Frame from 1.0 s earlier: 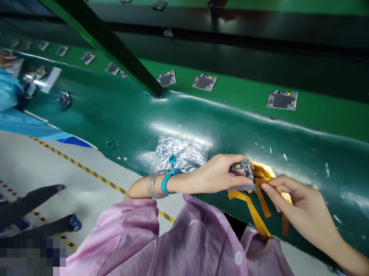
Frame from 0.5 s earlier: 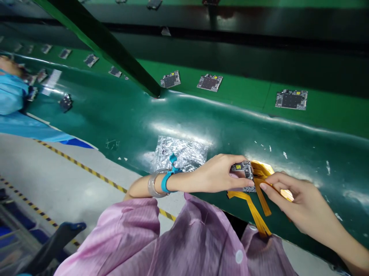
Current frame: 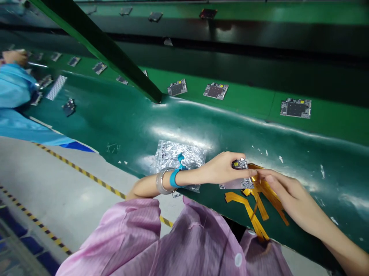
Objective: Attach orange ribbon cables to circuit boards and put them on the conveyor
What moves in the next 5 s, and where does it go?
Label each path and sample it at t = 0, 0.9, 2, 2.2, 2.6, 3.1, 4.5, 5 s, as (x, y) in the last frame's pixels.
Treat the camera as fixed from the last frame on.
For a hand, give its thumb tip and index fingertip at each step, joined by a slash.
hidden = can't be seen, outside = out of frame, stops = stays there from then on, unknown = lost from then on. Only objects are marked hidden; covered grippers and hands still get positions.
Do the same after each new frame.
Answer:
grey circuit board: (238, 175) outside stops
grey circuit board: (296, 108) (318, 111) (219, 153) (228, 162) (234, 174) (243, 184) (240, 186) (256, 137)
orange ribbon cable: (276, 198) (305, 106) (305, 106) (305, 106) (305, 106) (305, 106) (305, 106) (289, 139)
orange ribbon cable: hidden hidden hidden (251, 190) (280, 176) (279, 189) (277, 207) (290, 139)
left hand: (258, 175)/(237, 171) (231, 143)/(232, 134) (216, 155)/(219, 149) (230, 153)/(229, 152) (247, 165)/(229, 165) (257, 183)/(245, 181) (263, 188)/(246, 184) (245, 142)/(241, 134)
right hand: (262, 176)/(252, 177) (310, 115)/(326, 101) (242, 176)/(245, 180) (247, 173)/(247, 178) (269, 168)/(271, 164) (265, 178)/(266, 178) (265, 184)/(269, 195) (264, 140)/(264, 142)

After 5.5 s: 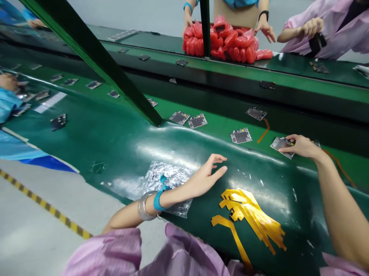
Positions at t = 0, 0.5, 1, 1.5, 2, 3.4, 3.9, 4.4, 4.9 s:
grey circuit board: (283, 146) (243, 208) (230, 196) (210, 174) (207, 185) (223, 198) (225, 199) (259, 171) (295, 132)
grey circuit board: (241, 136) (241, 136) (241, 136) (241, 136) (241, 136) (241, 136) (241, 136) (241, 136) (320, 159)
orange ribbon cable: hidden hidden hidden hidden (235, 216) (254, 230) (255, 227) (289, 186) (310, 152)
left hand: (226, 168)/(226, 162) (250, 214)/(253, 187) (233, 204)/(228, 199) (218, 173)/(212, 171) (226, 183)/(218, 184) (239, 211)/(225, 205) (244, 209)/(225, 206) (241, 174)/(239, 167) (238, 181)/(240, 173)
right hand: (282, 143)/(289, 142) (248, 202)/(244, 191) (250, 195)/(251, 197) (238, 196)/(236, 193) (232, 198)/(231, 203) (248, 212)/(248, 215) (247, 207)/(245, 214) (262, 174)/(260, 175) (308, 155)/(325, 151)

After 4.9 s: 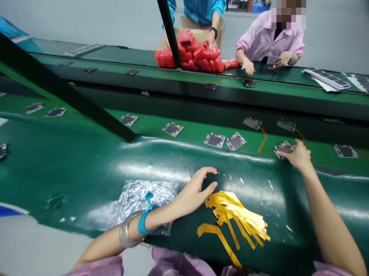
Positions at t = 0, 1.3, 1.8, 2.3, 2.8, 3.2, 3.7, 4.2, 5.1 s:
grey circuit board: (284, 150) (188, 185) (174, 191) (177, 209) (184, 210) (187, 207) (211, 187) (252, 133) (252, 133)
grey circuit board: (214, 140) (214, 140) (214, 140) (214, 140) (214, 140) (214, 140) (214, 140) (219, 161) (230, 209)
orange ribbon cable: hidden hidden (210, 211) (219, 210) (220, 213) (223, 211) (231, 182) (260, 148) (260, 148)
left hand: (216, 184)/(217, 176) (203, 174)/(201, 180) (198, 178)/(189, 187) (208, 203)/(203, 204) (212, 210)/(204, 210) (215, 208)/(201, 209) (213, 177)/(214, 178) (215, 181)/(216, 175) (226, 212)/(222, 211)
right hand: (277, 147)/(289, 142) (229, 194)/(228, 194) (212, 206)/(213, 208) (220, 202)/(223, 213) (219, 208)/(222, 220) (219, 208)/(220, 219) (225, 184)/(226, 185) unknown

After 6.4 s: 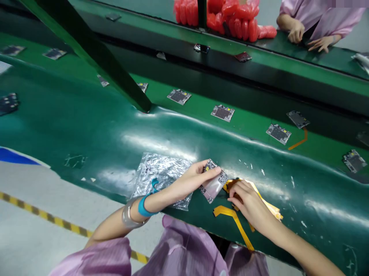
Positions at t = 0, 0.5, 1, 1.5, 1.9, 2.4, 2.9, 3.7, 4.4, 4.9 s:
grey circuit board: (213, 181) (228, 195) (234, 198) (233, 199) (266, 155) (315, 122) stops
grey circuit board: (223, 113) (223, 113) (223, 113) (223, 113) (223, 113) (260, 122) (263, 185) (252, 197) (222, 182) (233, 196)
orange ribbon cable: (236, 192) (253, 203) (265, 213) (263, 215) (293, 162) (323, 141) stops
orange ribbon cable: hidden hidden hidden hidden hidden hidden hidden hidden (254, 197) (267, 217)
left hand: (221, 168)/(212, 176) (237, 195)/(221, 194) (238, 199)/(228, 200) (244, 197)/(224, 198) (238, 166)/(236, 155) (238, 174)/(239, 164) (253, 177)/(252, 163) (247, 205)/(244, 198) (232, 174)/(220, 182) (243, 200)/(230, 199)
right hand: (231, 195)/(232, 198) (248, 196)/(249, 209) (245, 202)/(246, 212) (247, 197)/(240, 205) (269, 157)/(264, 157) (258, 128)/(266, 112) (261, 169)/(256, 149) (259, 190)/(257, 192) (242, 193)/(244, 197) (253, 198)/(251, 200)

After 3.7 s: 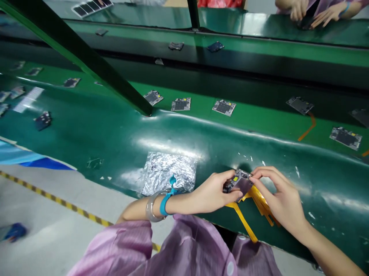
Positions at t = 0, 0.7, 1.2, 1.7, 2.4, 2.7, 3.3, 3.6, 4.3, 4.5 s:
grey circuit board: (239, 184) (217, 174) (226, 186) (225, 188) (227, 189) (228, 189) stops
orange ribbon cable: hidden (253, 189) (262, 206) (264, 214) (264, 215) (265, 215) (266, 215) (267, 217) (268, 218) (267, 204)
left hand: (243, 195)/(240, 189) (225, 166)/(215, 175) (237, 191)/(226, 191) (237, 193)/(226, 192) (237, 194)/(227, 194) (238, 196)/(228, 195) (239, 196)/(230, 195) (240, 198)/(233, 198) (244, 197)/(232, 201) (242, 186)/(228, 197)
right hand: (254, 181)/(252, 182) (241, 185)/(244, 189) (248, 189)/(248, 191) (249, 194)/(248, 198) (251, 195)/(250, 198) (251, 196)/(251, 199) (251, 197)/(251, 200) (250, 198)/(250, 203) (249, 196)/(248, 203) (254, 189)/(248, 193)

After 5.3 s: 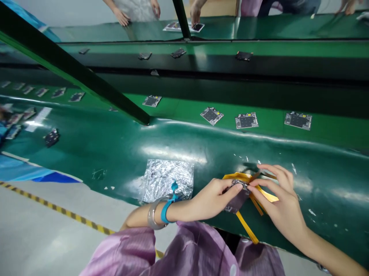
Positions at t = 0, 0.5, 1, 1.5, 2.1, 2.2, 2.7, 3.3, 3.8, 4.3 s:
grey circuit board: (237, 196) (238, 198) (240, 198) (234, 200) (231, 197) (232, 196) (282, 97) (290, 107) stops
grey circuit board: (246, 120) (246, 120) (246, 120) (246, 120) (246, 120) (246, 120) (246, 120) (314, 129) (262, 180) (239, 191)
orange ribbon cable: (262, 188) (261, 191) (263, 195) (268, 197) (256, 201) (257, 194) (302, 114) (297, 126) stops
left hand: (243, 185)/(236, 200) (242, 186)/(231, 199) (245, 189)/(240, 204) (246, 201)/(245, 200) (247, 199)/(241, 199) (247, 192)/(240, 194) (230, 162)/(226, 154) (242, 177)/(239, 168) (258, 185)/(257, 166) (242, 198)/(244, 195)
right hand: (253, 187)/(252, 189) (252, 186)/(249, 190) (254, 190)/(251, 191) (247, 192)/(251, 201) (245, 195)/(245, 201) (245, 197)/(243, 193) (302, 103)/(302, 100) (308, 120)/(316, 115) (270, 170)/(277, 157) (256, 187)/(257, 186)

